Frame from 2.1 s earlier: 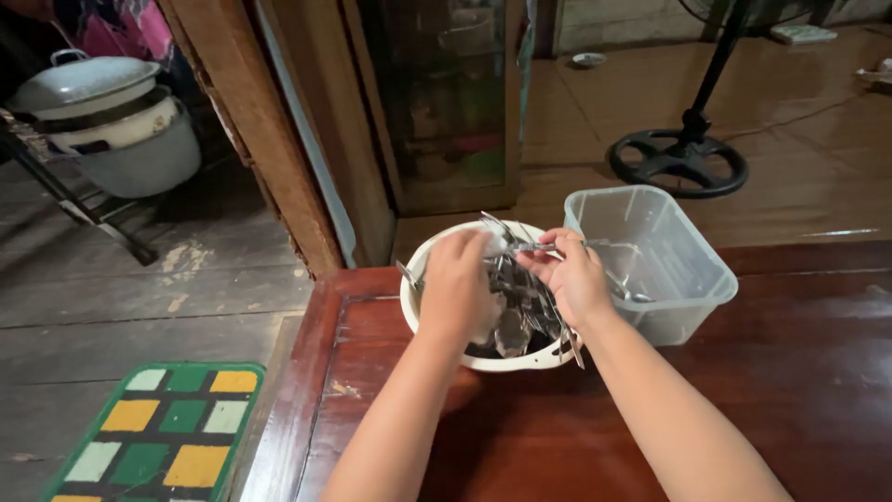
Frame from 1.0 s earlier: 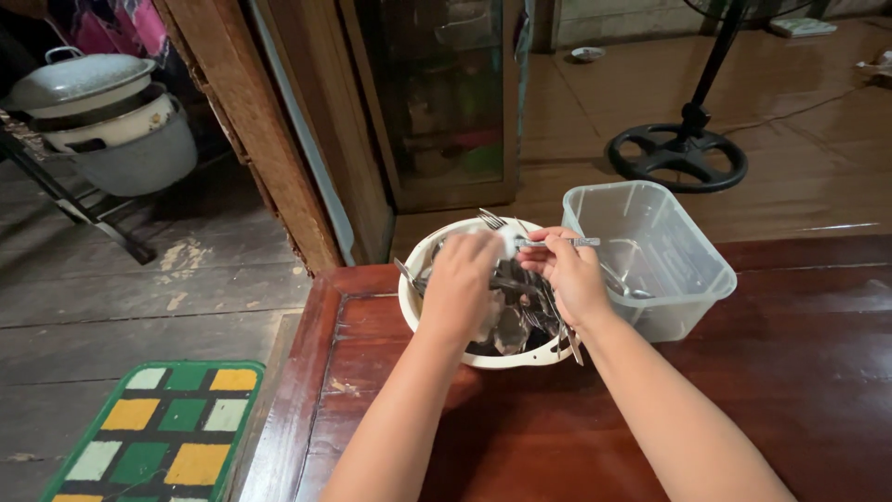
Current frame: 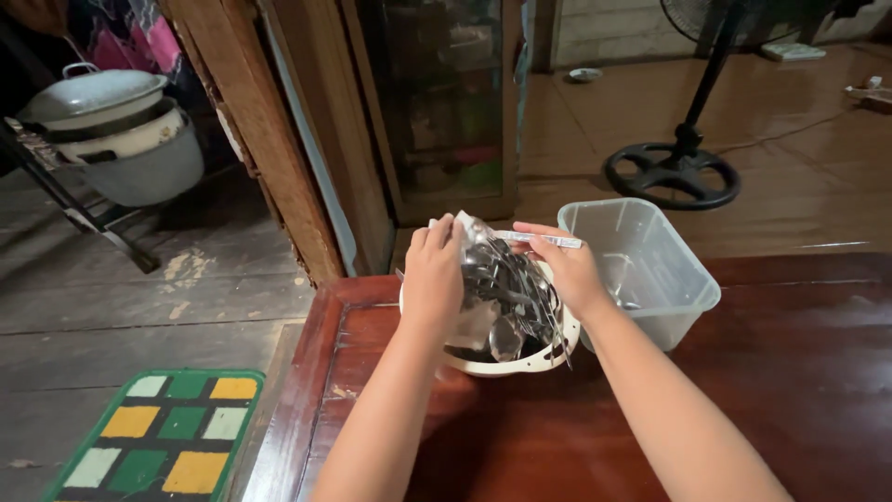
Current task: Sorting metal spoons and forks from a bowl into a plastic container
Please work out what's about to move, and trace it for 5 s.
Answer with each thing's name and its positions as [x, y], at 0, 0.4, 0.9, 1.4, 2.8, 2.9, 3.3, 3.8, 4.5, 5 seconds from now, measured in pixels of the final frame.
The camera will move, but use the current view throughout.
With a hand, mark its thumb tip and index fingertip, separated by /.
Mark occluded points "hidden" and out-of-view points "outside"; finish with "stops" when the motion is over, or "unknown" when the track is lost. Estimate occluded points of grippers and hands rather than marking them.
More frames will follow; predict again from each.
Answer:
white plastic bowl of cutlery: [491, 304] [491, 304] [491, 304] [491, 304] [494, 304] [494, 306] [490, 302] [490, 299] [483, 295] [476, 293]
clear plastic container: [637, 273] [637, 273] [637, 273] [637, 273] [637, 273] [635, 277] [652, 274] [659, 273] [659, 273] [643, 272]
white wiping tissue: [466, 227] [472, 238] [452, 243] [446, 256] [464, 320] [464, 320] [464, 320] [464, 320] [464, 320] [466, 294]
metal spoon with patterned handle: [519, 237] [517, 255] [515, 256] [530, 244] [607, 295] hidden hidden hidden hidden hidden
left hand: [452, 254]/[455, 219] [452, 261]/[469, 220] [436, 254]/[446, 225] [453, 264]/[445, 229] [455, 267]/[457, 247] [454, 265]/[455, 250] [418, 269]/[421, 267] [432, 265]/[435, 260] [432, 259]/[439, 244] [462, 286]/[478, 267]
right hand: [534, 236]/[516, 227] [527, 263]/[512, 248] [532, 262]/[518, 251] [547, 236]/[536, 233] [590, 259]/[592, 257] [571, 260]/[573, 240] [592, 268]/[575, 237] [538, 272]/[531, 247] [542, 244]/[533, 229] [582, 269]/[568, 242]

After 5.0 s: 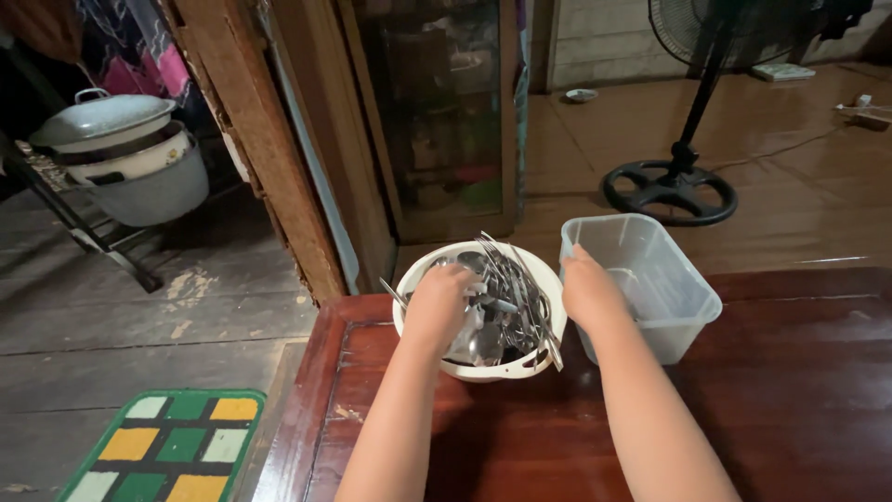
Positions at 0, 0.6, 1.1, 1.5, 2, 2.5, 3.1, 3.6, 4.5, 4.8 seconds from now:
white wiping tissue: [467, 310] [456, 268] [455, 264] [455, 265] [450, 252] [464, 252] [508, 250] [461, 254] [489, 259] [482, 258]
metal spoon with plain handle: hidden [485, 292] [486, 267] [551, 223] [514, 263] [504, 263] [508, 261] [506, 266] stops
left hand: [462, 302]/[477, 283] [450, 280]/[457, 254] [456, 278]/[457, 249] [455, 286]/[452, 249] [447, 261]/[439, 237] [452, 274]/[458, 248] [476, 287]/[498, 266] [460, 275]/[458, 252] [477, 293]/[501, 268] [468, 289]/[495, 259]
right hand: [581, 285]/[566, 258] [495, 291]/[494, 271] [491, 279]/[491, 264] [543, 231]/[540, 221] [520, 272]/[509, 269] stops

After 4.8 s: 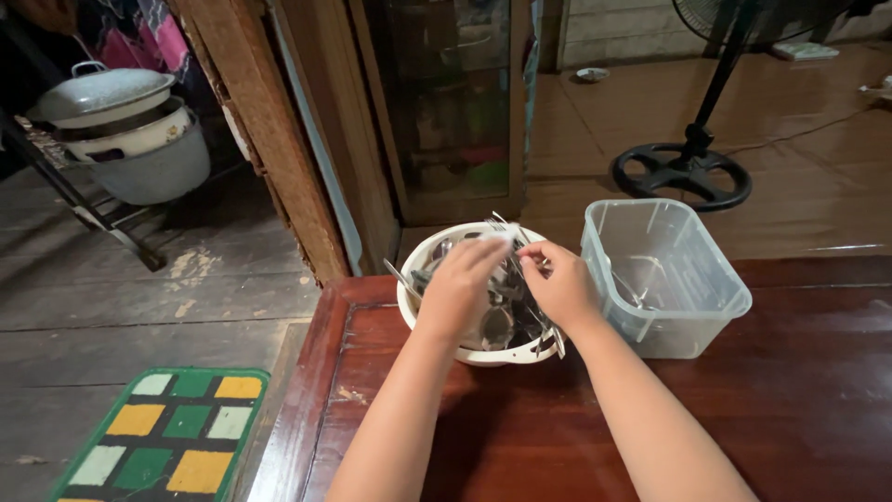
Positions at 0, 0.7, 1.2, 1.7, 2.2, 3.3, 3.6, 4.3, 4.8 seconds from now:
white wiping tissue: [496, 243] [498, 241] [449, 219] [479, 256] [476, 243] [460, 246] [490, 262] [481, 254] [461, 247]
metal spoon with plain handle: [516, 252] [522, 250] [516, 253] [519, 249] [540, 249] [531, 258] stops
left hand: [477, 274]/[505, 243] [479, 274]/[503, 250] [440, 256]/[444, 223] [472, 273]/[484, 254] [464, 277]/[477, 245] [456, 267]/[465, 236] [469, 290]/[484, 263] [473, 296]/[481, 255] [461, 273]/[472, 247]
right hand: [523, 259]/[523, 252] [524, 258]/[537, 231] [519, 257]/[514, 253] [520, 263]/[516, 260] [524, 246]/[519, 246] [532, 244]/[521, 254] stops

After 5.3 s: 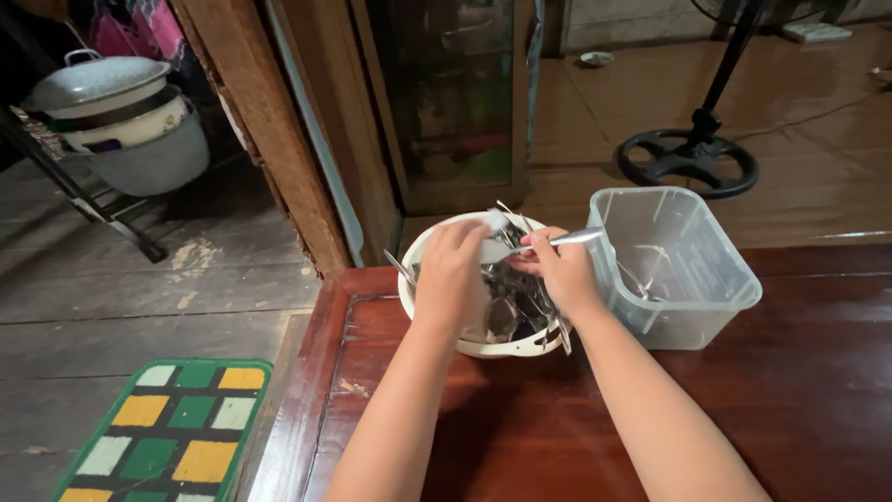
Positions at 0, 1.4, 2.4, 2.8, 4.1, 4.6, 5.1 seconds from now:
white wiping tissue: [492, 224] [488, 233] [487, 227] [495, 239] [495, 228] [492, 235] [464, 240]
metal spoon with plain handle: [538, 245] [536, 242] [537, 240] [511, 236] [491, 235] [498, 241] [500, 235]
left hand: [472, 263]/[485, 230] [477, 269]/[492, 247] [478, 278]/[497, 238] [477, 270]/[491, 246] [481, 260]/[503, 229] [484, 268]/[504, 236] [457, 260]/[467, 235]
right hand: [536, 235]/[525, 243] [532, 235]/[524, 239] [531, 234]/[524, 238] [530, 233]/[524, 226] [543, 245]/[539, 224] stops

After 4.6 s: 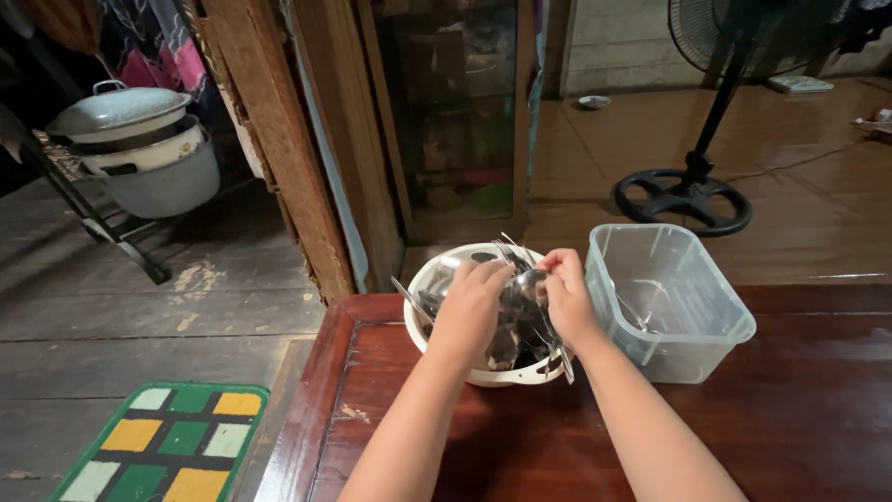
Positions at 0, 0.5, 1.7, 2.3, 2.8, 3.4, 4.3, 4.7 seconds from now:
white wiping tissue: [499, 265] [472, 268] [491, 262] [487, 255] [494, 265] [487, 256] [503, 264] [478, 267]
left hand: [490, 296]/[511, 266] [465, 288]/[475, 264] [481, 296]/[503, 262] [477, 291]/[490, 254] [482, 293]/[504, 261] [474, 299]/[490, 255] [495, 290]/[508, 260] [484, 272]/[479, 253]
right hand: [547, 278]/[545, 262] [533, 277]/[544, 258] [530, 285]/[553, 269] stops

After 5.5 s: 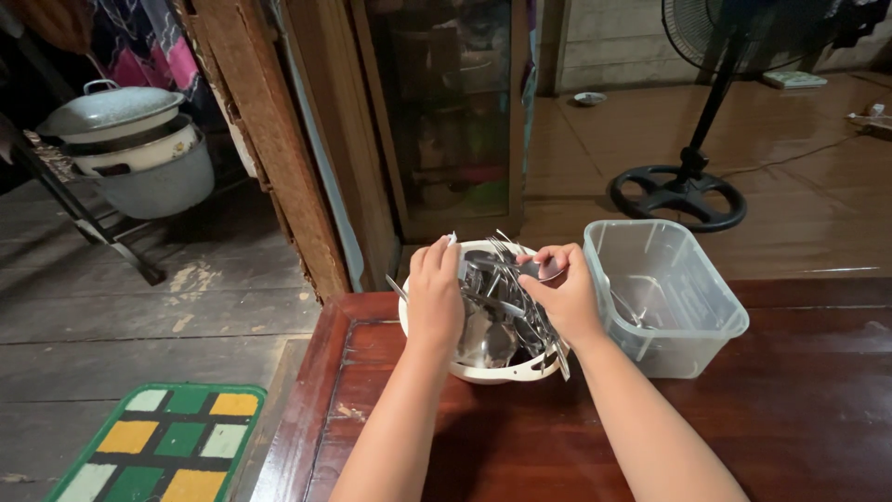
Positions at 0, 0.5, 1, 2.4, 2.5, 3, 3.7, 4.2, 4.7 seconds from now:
white wiping tissue: [454, 254] [446, 258] [495, 252] [474, 254] [468, 260] [471, 265] [511, 288] [494, 282] [491, 280]
metal spoon with plain handle: [507, 268] [499, 265] [502, 260] [503, 256] [502, 258] [509, 233] [514, 245] [524, 267] [533, 260]
left hand: [450, 271]/[454, 243] [445, 267]/[446, 242] [476, 276]/[492, 237] [461, 291]/[481, 247] [453, 277]/[464, 244] [464, 278]/[464, 253] [518, 302]/[525, 295] [475, 299]/[491, 272] [480, 293]/[493, 271]
right hand: [521, 282]/[552, 267] [540, 255]/[542, 255] [544, 255]/[541, 259] [560, 252]/[545, 249] [560, 253]/[545, 250] [558, 252]/[543, 231] [535, 268]/[513, 259] [553, 267]/[535, 278] [547, 251]/[540, 257]

